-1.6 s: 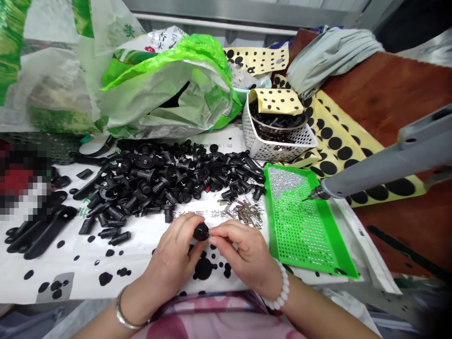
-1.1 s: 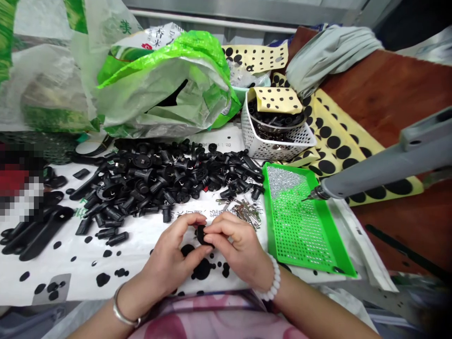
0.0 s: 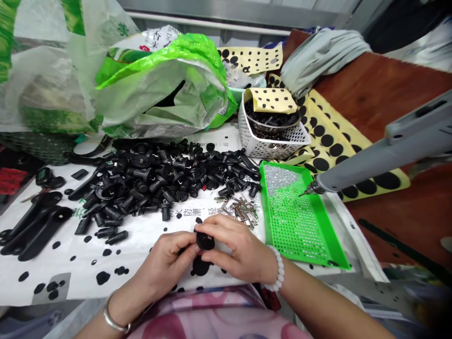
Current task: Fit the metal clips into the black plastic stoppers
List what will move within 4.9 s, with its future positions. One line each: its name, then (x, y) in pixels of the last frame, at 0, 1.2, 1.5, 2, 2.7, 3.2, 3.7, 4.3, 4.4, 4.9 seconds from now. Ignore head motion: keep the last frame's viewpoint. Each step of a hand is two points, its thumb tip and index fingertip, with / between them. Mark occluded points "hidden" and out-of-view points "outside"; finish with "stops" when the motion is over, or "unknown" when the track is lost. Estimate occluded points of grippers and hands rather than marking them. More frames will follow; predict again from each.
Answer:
round black plastic stopper cap: (205, 239) (195, 243) (189, 246) (188, 256) (196, 246) (195, 239) (192, 239) (192, 238) (190, 240) (189, 242)
thin metal clip: hidden (197, 241) (192, 245) (192, 254) hidden hidden (197, 236) (190, 236) hidden hidden
black plastic stopper tube: (117, 237) (117, 237) (117, 237) (117, 237) (117, 237) (117, 238) (160, 231) (179, 235) (179, 237) (179, 245)
left hand: (200, 244)/(204, 255) (192, 243)/(199, 243) (185, 241)/(193, 242) (183, 248)/(193, 247) (193, 245)/(204, 249) (116, 242)/(116, 232) (161, 234)/(160, 223) (177, 238)/(184, 227) (178, 241)/(186, 229) (180, 251)/(184, 231)
right hand: (202, 259)/(195, 229) (176, 264)/(189, 236) (182, 272)/(183, 230) (184, 283)/(181, 235) (205, 248)/(198, 247) (202, 236)/(200, 234) (202, 237)/(197, 233) (201, 238)/(196, 233) (200, 242)/(194, 237) (195, 248)/(188, 235)

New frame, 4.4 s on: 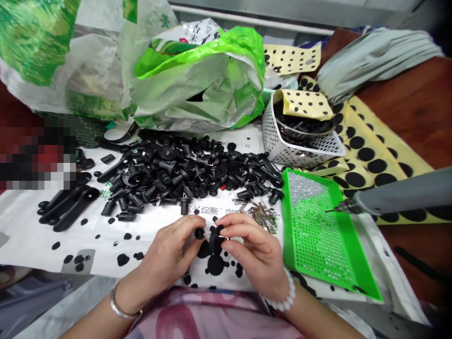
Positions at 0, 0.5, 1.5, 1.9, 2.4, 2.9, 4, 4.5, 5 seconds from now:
round black plastic stopper cap: (215, 239) (213, 241) (222, 243) (223, 244) (220, 233) (206, 194) hidden hidden hidden
thin metal clip: hidden hidden (229, 244) (229, 242) (227, 233) hidden hidden hidden hidden
black plastic stopper tube: (199, 234) (201, 242) (210, 244) (212, 244) (209, 236) (198, 195) hidden hidden hidden
thin metal clip: hidden hidden hidden hidden hidden hidden hidden (212, 238) (241, 226)
left hand: (197, 237)/(206, 226) (201, 248)/(207, 228) (213, 247)/(218, 237) (214, 245)/(218, 237) (208, 241)/(214, 234) (194, 202)/(197, 189) (176, 224)/(180, 217) (212, 230)/(208, 238) (235, 208)/(227, 224)
right hand: (225, 243)/(221, 237) (221, 249)/(215, 234) (223, 258)/(220, 231) (222, 259)/(221, 229) (217, 242)/(218, 233) (220, 245)/(223, 211) (258, 202)/(254, 205) (219, 244)/(213, 242) (259, 243)/(249, 234)

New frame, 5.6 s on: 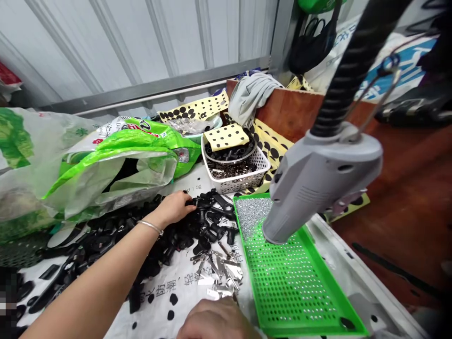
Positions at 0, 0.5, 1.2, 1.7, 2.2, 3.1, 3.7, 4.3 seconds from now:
round black plastic stopper cap: hidden (170, 231) outside outside outside outside outside outside
left hand: (195, 206)/(194, 201) (172, 237)/(175, 214) outside/(162, 305) outside/(158, 321) (145, 337)/(166, 329) outside outside outside
right hand: outside outside/(179, 338) outside outside outside outside outside outside

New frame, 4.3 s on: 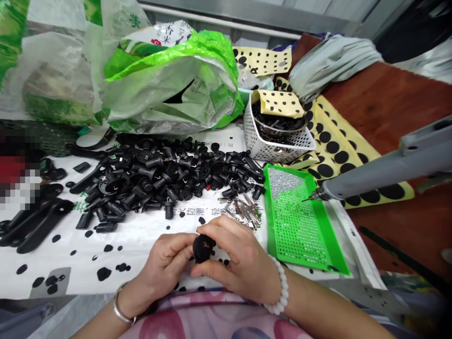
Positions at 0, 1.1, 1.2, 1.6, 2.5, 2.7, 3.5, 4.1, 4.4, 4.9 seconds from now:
round black plastic stopper cap: (203, 248) (191, 237) (190, 239) (194, 249) (202, 238) (202, 248) (193, 245) (196, 242) (208, 231) (203, 237)
thin metal clip: (206, 245) (193, 235) (191, 238) (197, 248) (206, 234) (208, 244) (198, 244) (211, 233) (217, 228) (209, 234)
black plastic stopper tube: (106, 227) (106, 227) (106, 227) (106, 227) (106, 227) (106, 227) (106, 227) (106, 227) (104, 229) (122, 247)
left hand: (196, 246)/(205, 250) (194, 236)/(200, 246) (192, 236)/(196, 245) (192, 241)/(195, 247) (196, 239)/(202, 244) (196, 246)/(196, 259) (185, 234)/(193, 242) (191, 241)/(202, 232) (108, 229)/(102, 230) (126, 244)/(127, 236)
right hand: (190, 269)/(198, 241) (178, 255)/(184, 221) (177, 254)/(183, 225) (186, 264)/(190, 237) (194, 268)/(196, 224) (197, 284)/(195, 234) (184, 260)/(184, 231) (205, 243)/(198, 240) (215, 233)/(212, 228) (211, 238)/(208, 233)

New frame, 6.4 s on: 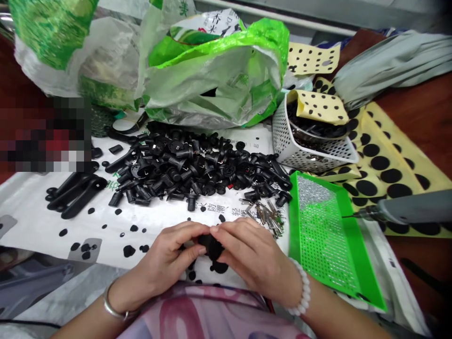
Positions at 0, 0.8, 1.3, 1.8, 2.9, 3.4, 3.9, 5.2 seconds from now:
round black plastic stopper cap: (215, 246) (225, 249) (226, 243) (221, 242) (228, 237) (228, 241) (196, 149) hidden
thin metal clip: hidden (235, 250) (234, 241) (230, 239) hidden hidden hidden hidden
black plastic stopper tube: (204, 241) (213, 249) (215, 244) (211, 245) (215, 237) (216, 240) (184, 150) hidden
left hand: (201, 242)/(213, 231) (211, 250)/(223, 242) (219, 248)/(221, 242) (217, 249)/(219, 245) (215, 242)/(221, 236) (215, 244)/(221, 239) (190, 162)/(188, 139) (206, 224)/(213, 215)
right hand: (220, 255)/(212, 231) (217, 274)/(221, 242) (223, 259)/(219, 233) (220, 256)/(211, 229) (222, 250)/(220, 235) (220, 255)/(216, 226) (232, 240)/(235, 206) (243, 202)/(243, 209)

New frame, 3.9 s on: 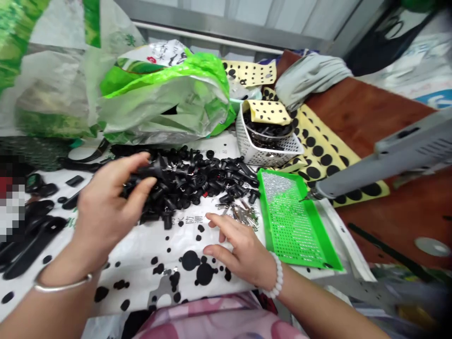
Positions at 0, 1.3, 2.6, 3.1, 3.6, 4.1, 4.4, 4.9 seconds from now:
round black plastic stopper cap: hidden hidden hidden hidden (220, 207) (220, 221) (223, 225) (226, 233)
thin metal clip: hidden hidden (240, 235) (246, 245) (253, 224) (232, 223) stops
left hand: (154, 183)/(149, 162) (184, 239)/(190, 228) (221, 206)/(216, 213) (223, 186)/(220, 182) (214, 203)/(223, 203) (218, 217)/(221, 209) (221, 226)/(220, 213) (222, 242)/(228, 223)
right hand: (207, 248)/(208, 214) (219, 208)/(220, 214) (251, 246)/(245, 240) (257, 250)/(250, 249) (262, 233)/(259, 228) (244, 231)/(239, 227) (241, 232)/(236, 230) (233, 230)/(230, 233)

